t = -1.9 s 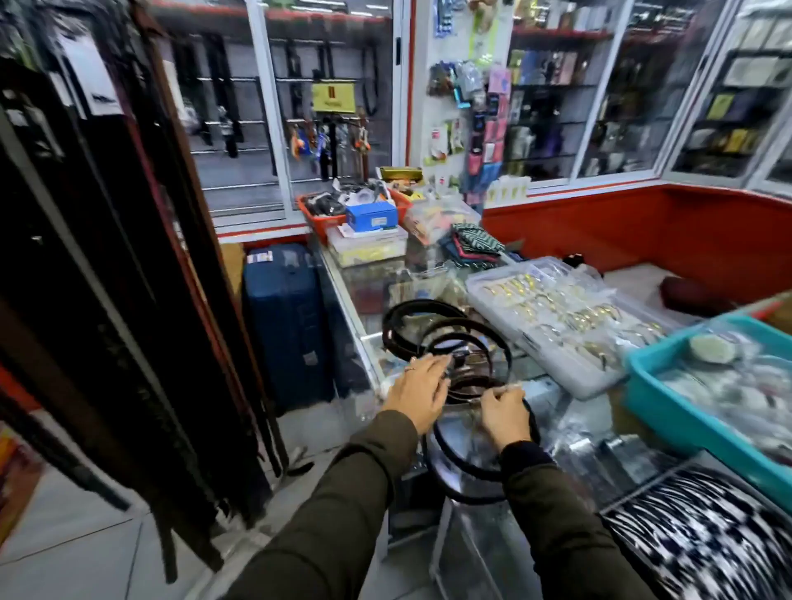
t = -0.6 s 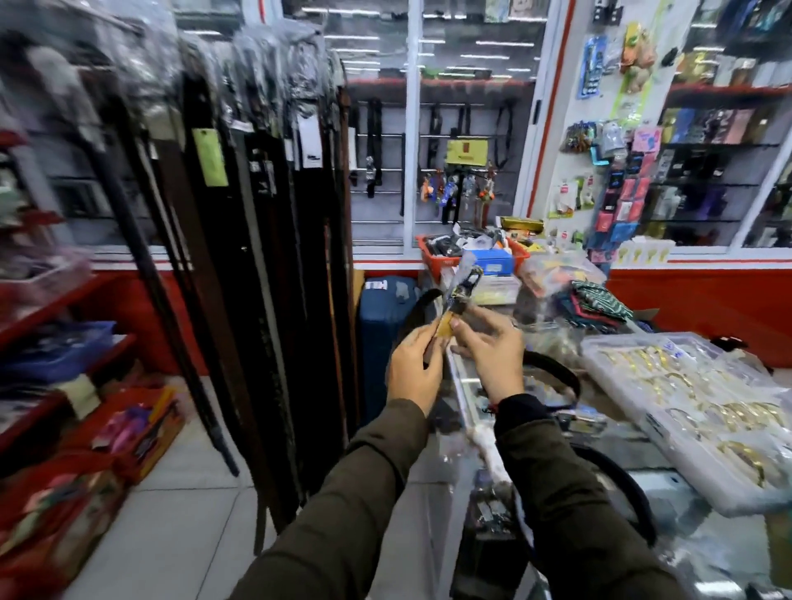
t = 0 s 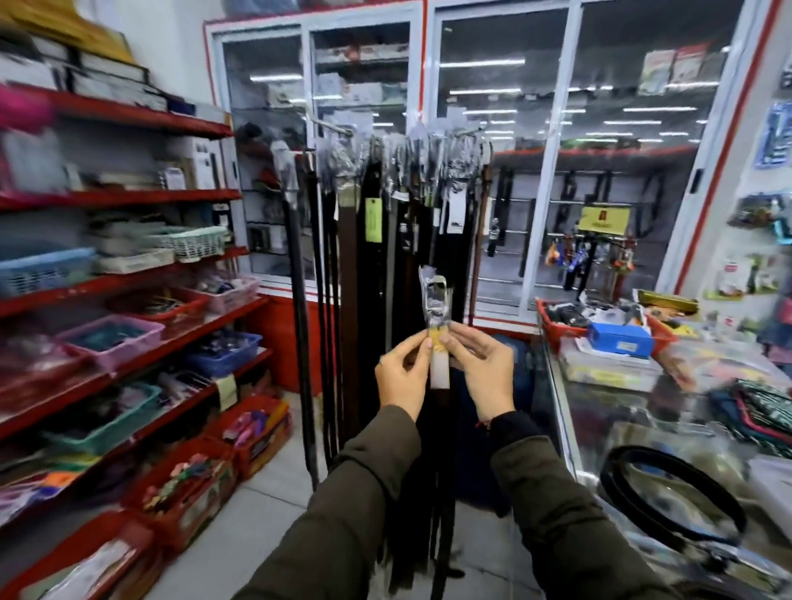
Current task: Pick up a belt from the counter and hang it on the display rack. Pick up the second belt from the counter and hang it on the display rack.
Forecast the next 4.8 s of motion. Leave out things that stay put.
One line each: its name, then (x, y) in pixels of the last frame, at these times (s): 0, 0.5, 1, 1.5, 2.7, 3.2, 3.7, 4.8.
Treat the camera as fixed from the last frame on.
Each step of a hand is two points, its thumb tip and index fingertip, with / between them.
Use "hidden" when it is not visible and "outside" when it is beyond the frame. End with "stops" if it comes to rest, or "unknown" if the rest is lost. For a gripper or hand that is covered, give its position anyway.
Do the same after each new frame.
black belt with yellow tag: (441, 433) (342, 318) (313, 299) (337, 305) (353, 358) stops
dark belt with barcode tag: outside outside outside outside outside outside (694, 577) (396, 389)
left hand: (431, 342)/(431, 332) (320, 171)/(322, 173) (294, 150)/(299, 161) (318, 186)/(326, 181) (575, 557)/(573, 501) outside outside (393, 281)/(397, 274)
right hand: (442, 339)/(447, 323) (336, 173)/(343, 165) (312, 149)/(315, 150) (346, 186)/(342, 178) outside outside outside (405, 280)/(412, 261)

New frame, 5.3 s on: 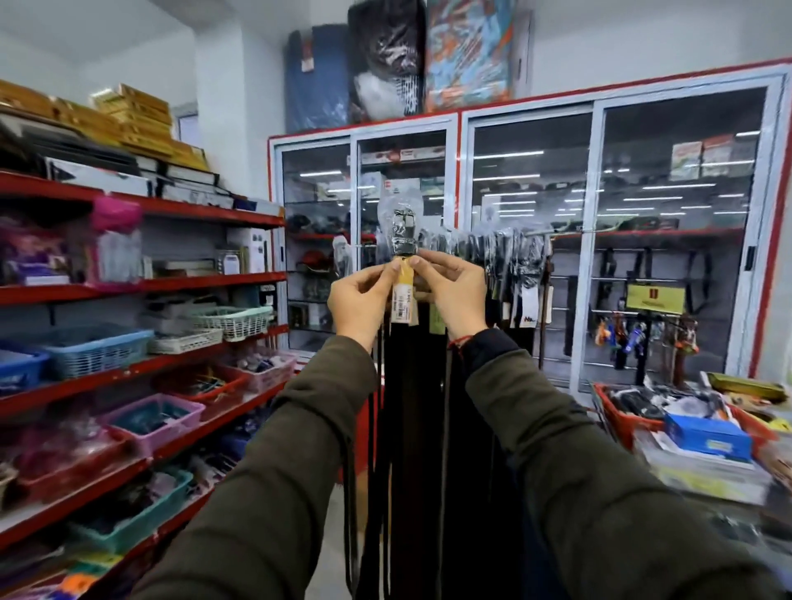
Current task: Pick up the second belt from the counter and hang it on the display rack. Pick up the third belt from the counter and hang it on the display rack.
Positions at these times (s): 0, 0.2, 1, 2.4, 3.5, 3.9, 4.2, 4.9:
dark belt with barcode tag: (402, 414) (389, 400) (434, 382) stops
black belt with wrapped buckle: outside outside outside outside (599, 469) (558, 391) (562, 390) (575, 395)
left hand: (397, 266)/(394, 269) (388, 262)/(386, 266) (471, 368)/(450, 323) outside (577, 391)/(566, 374) (564, 268)/(552, 263) (566, 273)/(553, 271) (569, 274)/(558, 274)
right hand: (415, 264)/(417, 258) (404, 260)/(406, 254) (498, 350)/(503, 322) outside (595, 388)/(594, 371) (579, 276)/(576, 263) (582, 279)/(580, 269) (583, 276)/(579, 271)

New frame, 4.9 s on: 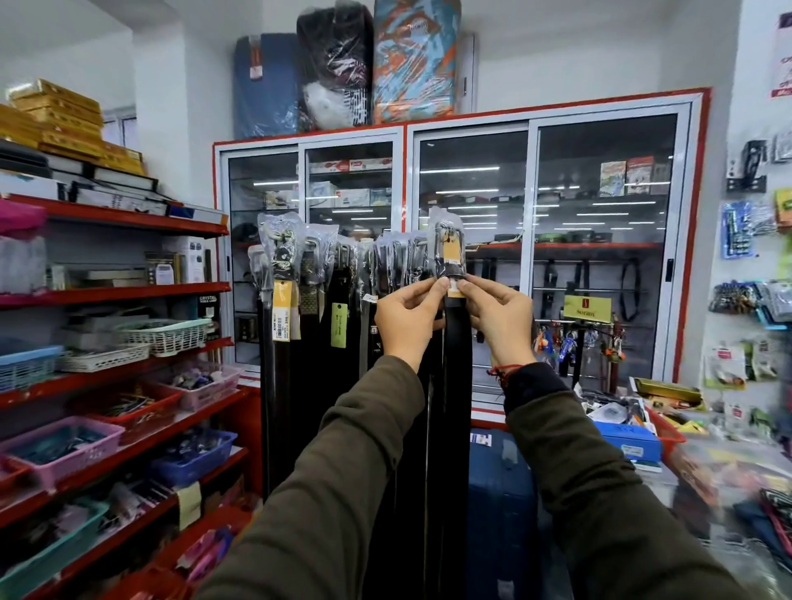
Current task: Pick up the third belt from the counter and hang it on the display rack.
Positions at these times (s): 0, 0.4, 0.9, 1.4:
black belt with wrapped buckle: (455, 408) (441, 409) (429, 409) (429, 409)
left hand: (445, 284)/(439, 284) (430, 292)/(417, 274) (419, 297)/(416, 250) (330, 289)/(319, 240)
right hand: (460, 286)/(461, 281) (462, 289)/(472, 262) (429, 295)/(435, 253) (364, 300)/(377, 256)

